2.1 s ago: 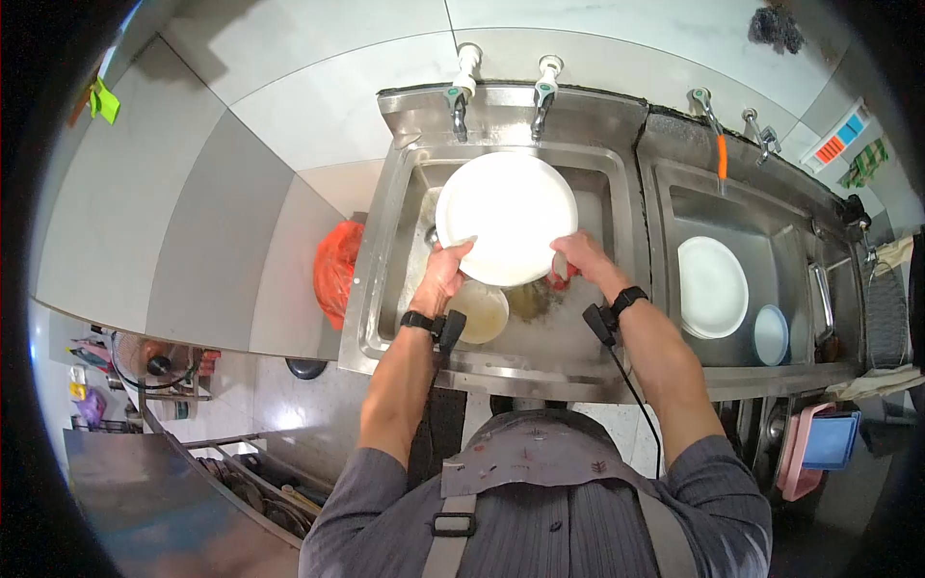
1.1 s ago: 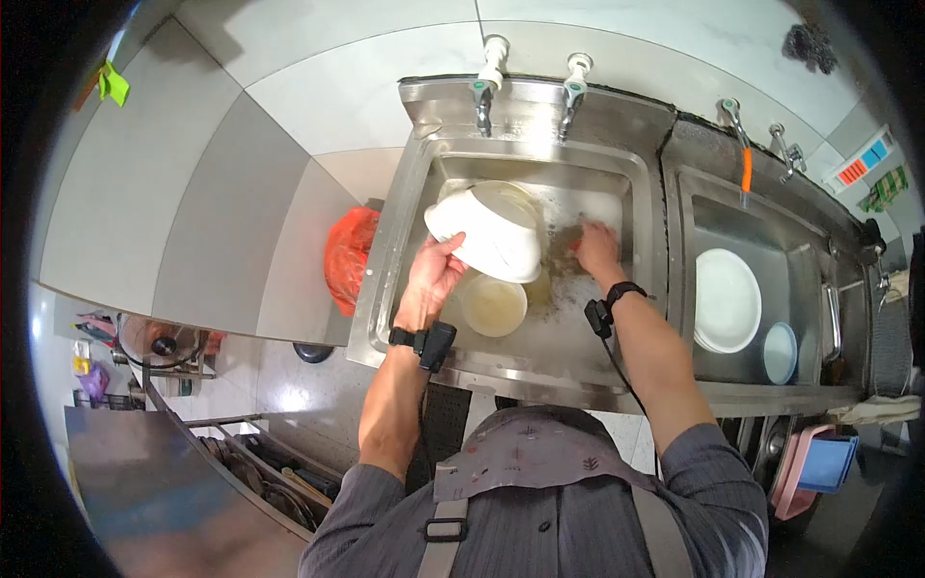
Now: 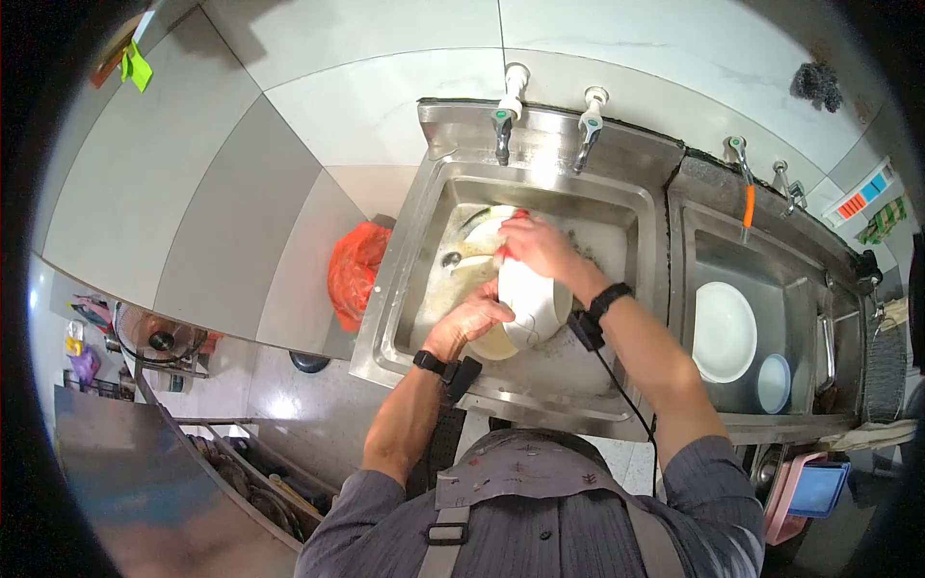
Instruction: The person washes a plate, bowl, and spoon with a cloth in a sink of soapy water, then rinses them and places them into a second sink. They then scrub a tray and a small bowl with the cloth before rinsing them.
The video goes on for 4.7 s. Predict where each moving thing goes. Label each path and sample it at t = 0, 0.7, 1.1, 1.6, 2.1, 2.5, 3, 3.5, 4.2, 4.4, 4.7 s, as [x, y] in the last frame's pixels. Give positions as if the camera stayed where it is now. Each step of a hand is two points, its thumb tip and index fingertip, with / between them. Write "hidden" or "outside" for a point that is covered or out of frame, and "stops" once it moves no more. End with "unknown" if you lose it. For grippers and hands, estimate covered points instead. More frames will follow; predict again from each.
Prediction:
large white bowl: [532, 296] [516, 268] [532, 264] [537, 311] [478, 298] [468, 280] [662, 265] [762, 325] [733, 332] stops
red and grey dishcloth: [512, 231] [559, 303] [550, 310] [547, 279] [537, 277] [545, 288] [557, 306] stops
left hand: [510, 319]/[524, 292] [506, 302]/[509, 269] [535, 289]/[541, 278] [526, 298]/[539, 287] [423, 299]/[445, 287] [395, 280]/[422, 263] [604, 250]/[630, 247] [668, 307]/[664, 311] [601, 309]/[597, 310] [582, 320]/[575, 321] [481, 304]/[469, 295]
right hand: [509, 246]/[503, 233] [560, 280]/[549, 290] [540, 286]/[531, 289] [553, 295]/[558, 278] [533, 255]/[529, 260] [529, 310]/[541, 258] [705, 305]/[733, 279] [778, 369]/[787, 359] [760, 357]/[769, 355] [759, 341]/[766, 339] [702, 274]/[703, 269]

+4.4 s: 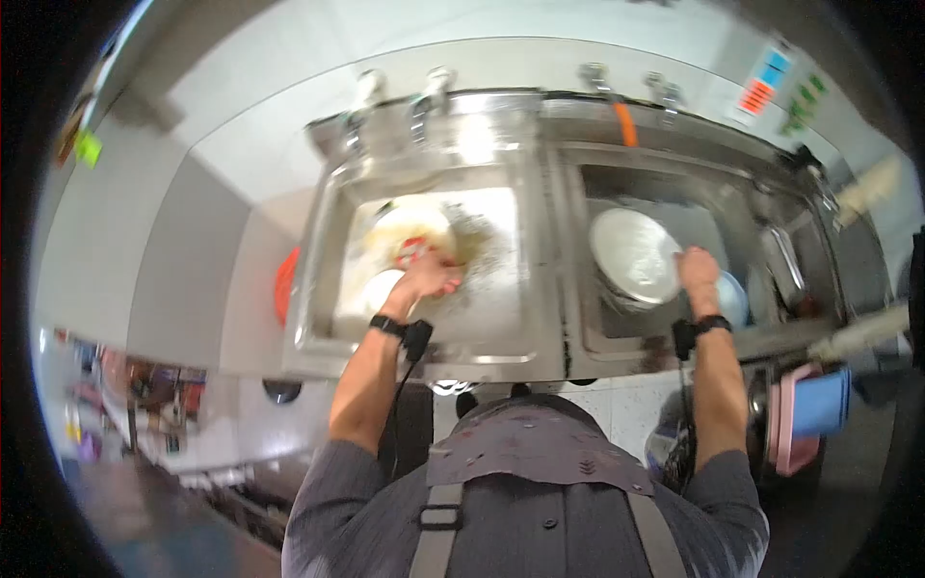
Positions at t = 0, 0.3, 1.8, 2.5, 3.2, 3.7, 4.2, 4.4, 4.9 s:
small white bowl: [383, 292] [383, 292] [433, 282] [429, 245] [416, 229] [418, 242] [425, 233] [416, 225] [419, 266]
red and grey dishcloth: [413, 250] [413, 250] [447, 275] [442, 233] [435, 241] [434, 239] [446, 239] [427, 286] [415, 240]
left hand: [458, 270]/[456, 275] [372, 280]/[365, 276] [426, 282]/[426, 291] [423, 256]/[421, 236] [418, 242]/[408, 223] [413, 250]/[412, 225] [409, 243]/[404, 214] [421, 244]/[397, 220] [400, 261]/[415, 242]
right hand: [678, 254]/[689, 252] [558, 192]/[564, 189] [446, 281]/[446, 277] [449, 244]/[464, 232] [421, 253]/[434, 256] [426, 254]/[441, 237] [442, 247]/[449, 234] [419, 250]/[424, 243] [427, 247]/[434, 224]

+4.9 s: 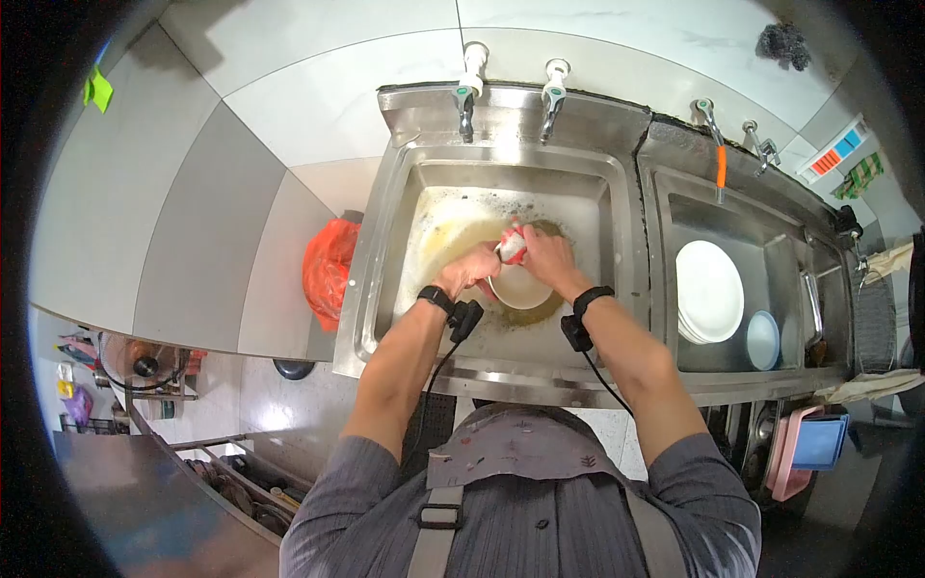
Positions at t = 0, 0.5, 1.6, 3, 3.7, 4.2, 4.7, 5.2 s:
small white bowl: [520, 279] [512, 256] [496, 260] [514, 254] [479, 229] [541, 258] [559, 265] [544, 237]
red and grey dishcloth: [513, 247] [530, 246] [501, 230] [520, 219] [526, 299] [526, 299] [526, 299] [514, 317]
left hand: [500, 271]/[512, 250] [511, 288]/[507, 273] [494, 245]/[500, 241] [503, 252]/[512, 245] [444, 223]/[459, 216] [497, 254]/[503, 262] [525, 324]/[540, 305] [512, 322]/[519, 307]
right hand: [520, 255]/[531, 231] [528, 258]/[540, 257] [502, 263]/[500, 248] [522, 214]/[517, 211] [516, 268]/[528, 220] [568, 254]/[570, 244] [577, 255]/[587, 248] [578, 233]/[581, 216]

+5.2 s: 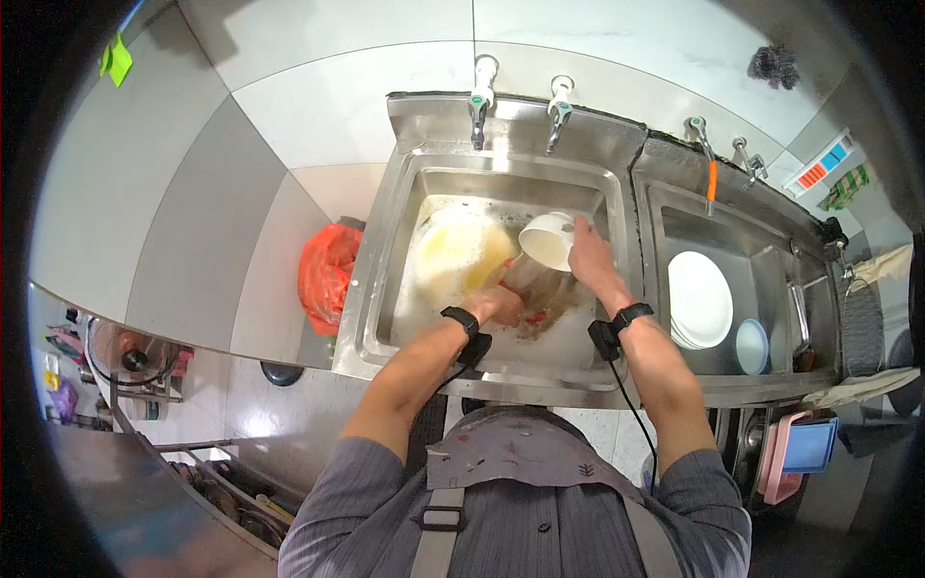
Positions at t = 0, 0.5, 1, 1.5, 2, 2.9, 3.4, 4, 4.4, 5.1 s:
small white bowl: [549, 241] [591, 230] [762, 299] [764, 338] [760, 340] [753, 344] stops
red and grey dishcloth: [526, 311] [567, 284] [580, 286] [599, 285] [568, 289] [527, 278] [533, 254] [534, 247] [528, 246] [557, 257]
cream scalloped plate with green patch: hidden hidden hidden hidden [539, 273] [521, 269] [519, 281] [520, 289] [522, 286] [512, 271]
left hand: [512, 326]/[518, 312] [523, 321]/[531, 305] [525, 313]/[520, 312] [525, 313]/[523, 309] [502, 302]/[488, 296] [492, 298]/[483, 296] [495, 278]/[485, 290] [493, 250]/[505, 265] [486, 250]/[497, 266] [482, 240]/[489, 248]
right hand: [578, 240]/[581, 224] [627, 247]/[628, 217] [773, 310]/[778, 312] [781, 335]/[783, 337] [712, 239]/[708, 229] [532, 288]/[525, 280] [545, 279]/[539, 271] [545, 257]/[540, 241] [511, 265]/[508, 244] [531, 274]/[539, 250]

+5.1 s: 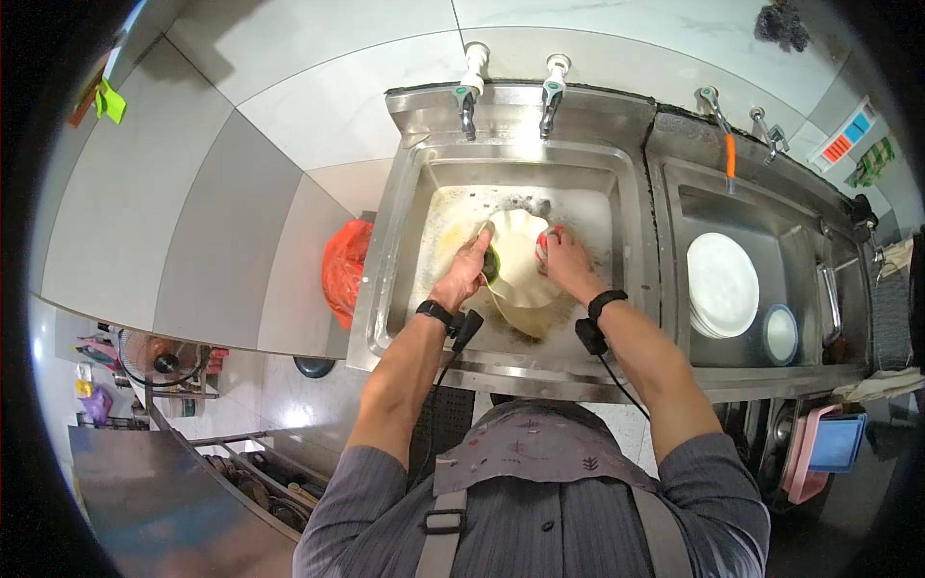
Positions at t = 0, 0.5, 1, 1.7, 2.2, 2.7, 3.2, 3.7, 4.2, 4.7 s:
red and grey dishcloth: [546, 249] [508, 283] [547, 246] [538, 244] [542, 262] [501, 252] [515, 260] [502, 218] [499, 234] hidden
cream scalloped plate with green patch: [520, 260] [526, 237] [510, 234] [494, 243] [480, 248] [487, 252] [485, 248] [507, 272] [515, 256] [526, 270]
left hand: [486, 231]/[497, 238] [479, 229]/[490, 232] [474, 226]/[482, 229] [456, 241]/[462, 247] [456, 251]/[456, 235] [485, 262]/[485, 235] [476, 261]/[475, 234] [489, 279]/[497, 249] [495, 271]/[497, 242] [502, 290]/[509, 254]
right hand: [541, 262]/[548, 238] [509, 276]/[511, 264] [558, 228]/[567, 216] [557, 235]/[545, 218] [564, 290]/[557, 281] [497, 275]/[492, 258] [519, 281]/[503, 262] [504, 235]/[493, 214] [491, 271]/[482, 248] [538, 216]/[539, 214]

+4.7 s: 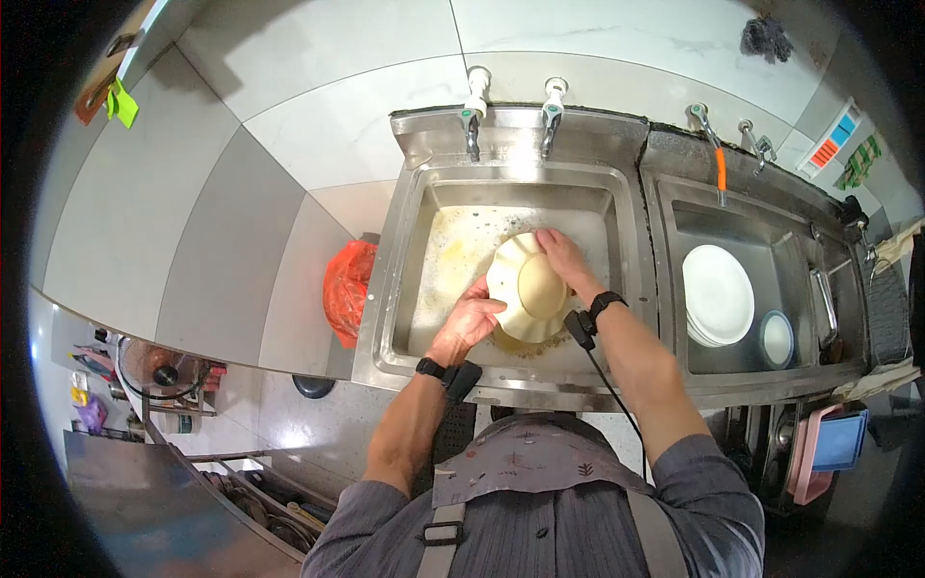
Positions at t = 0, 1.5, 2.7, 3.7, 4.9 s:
red and grey dishcloth: hidden [524, 256] [547, 255] [566, 289] [570, 295]
cream scalloped plate with green patch: [528, 286] [508, 269] [488, 253] [544, 240] [550, 239]
left hand: [505, 305]/[512, 270] [491, 270]/[495, 261] [453, 253]/[465, 247] [437, 245]/[447, 250] [501, 270]/[498, 270]
right hand: [538, 234]/[539, 232] [500, 279]/[501, 258] [553, 270]/[555, 251] [564, 256]/[559, 268] [575, 263]/[583, 276]

